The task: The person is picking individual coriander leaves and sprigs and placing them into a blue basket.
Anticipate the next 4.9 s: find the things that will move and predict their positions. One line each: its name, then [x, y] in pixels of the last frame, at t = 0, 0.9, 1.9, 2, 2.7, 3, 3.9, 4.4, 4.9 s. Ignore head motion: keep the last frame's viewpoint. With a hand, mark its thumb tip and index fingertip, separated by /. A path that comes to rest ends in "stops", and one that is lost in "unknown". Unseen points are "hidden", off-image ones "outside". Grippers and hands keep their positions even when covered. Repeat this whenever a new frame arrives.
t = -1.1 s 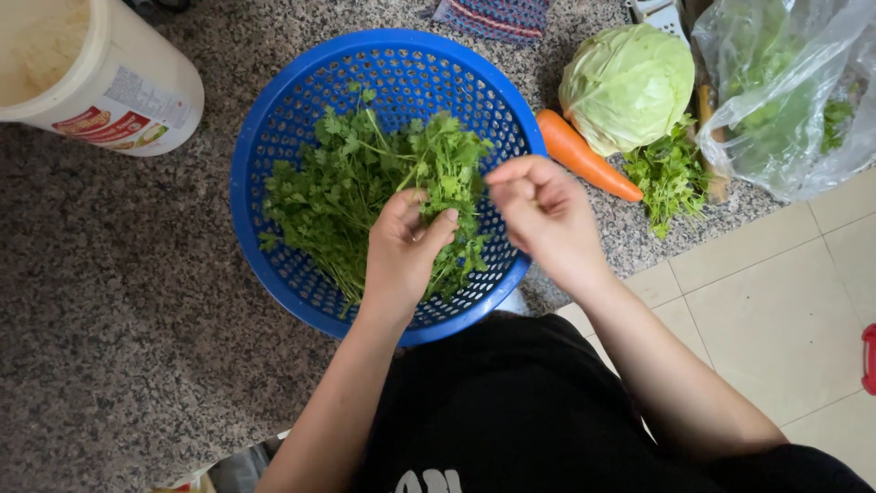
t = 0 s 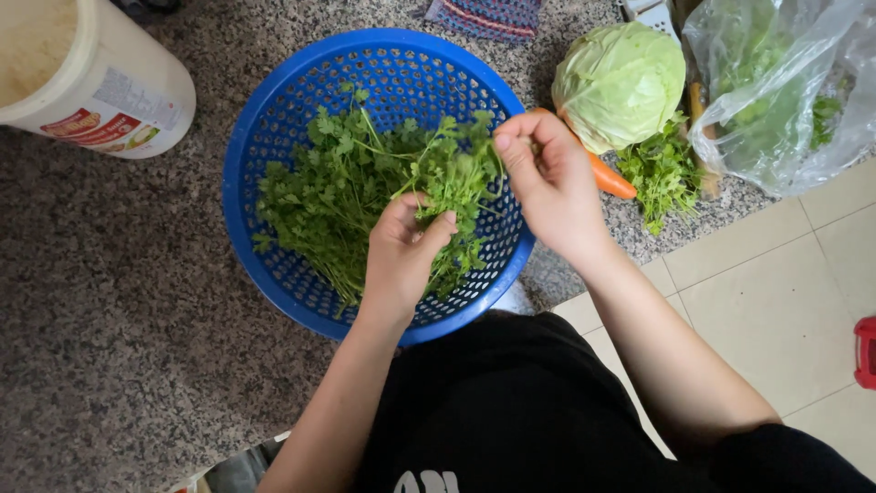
bunch of coriander: [449, 178] [437, 175] [425, 174] [425, 174] [427, 175] [430, 175] [433, 178] [434, 182] [376, 172]
small coriander sprig: hidden hidden [487, 154] [491, 154] [509, 157] [512, 166] [513, 147] [590, 148] [731, 150]
left hand: [449, 220]/[439, 203] [424, 211]/[426, 189] [411, 208]/[418, 190] [410, 207]/[417, 189] [410, 209]/[426, 187] [412, 211]/[428, 190] [414, 208]/[431, 191] [412, 209]/[431, 197] [359, 202]/[379, 198]
right hand: [502, 142]/[500, 142] [532, 152]/[515, 141] [504, 170]/[504, 172] [509, 168]/[510, 170] [521, 171]/[524, 163] [522, 162]/[499, 161] [489, 143]/[485, 145] [594, 128]/[602, 130] [718, 154]/[712, 139]

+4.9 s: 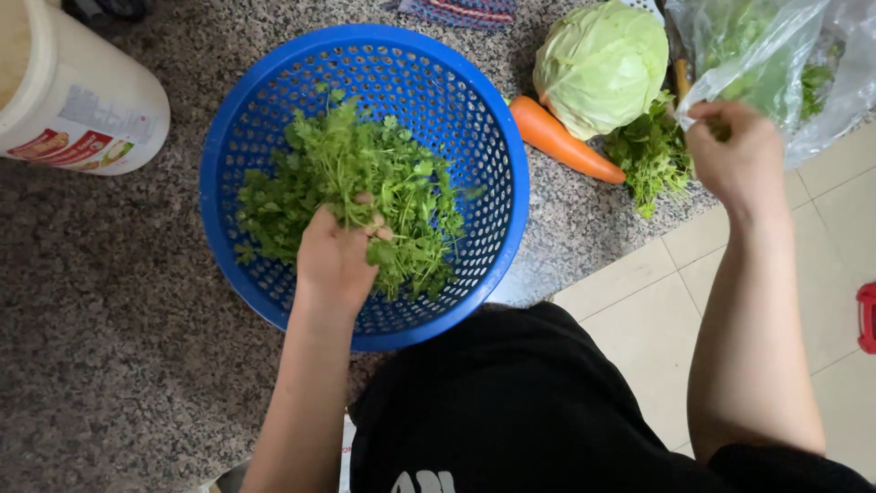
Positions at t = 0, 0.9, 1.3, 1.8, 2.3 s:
bunch of coriander: [353, 171] [374, 194] [357, 183] [384, 164] [377, 189]
left hand: [339, 202]/[359, 198] [449, 224]/[407, 136] [346, 210]/[322, 157] [366, 186]/[343, 151] [322, 205]/[268, 168]
right hand: [704, 133]/[698, 119] [516, 144]/[511, 134] [495, 167]/[499, 143] stops

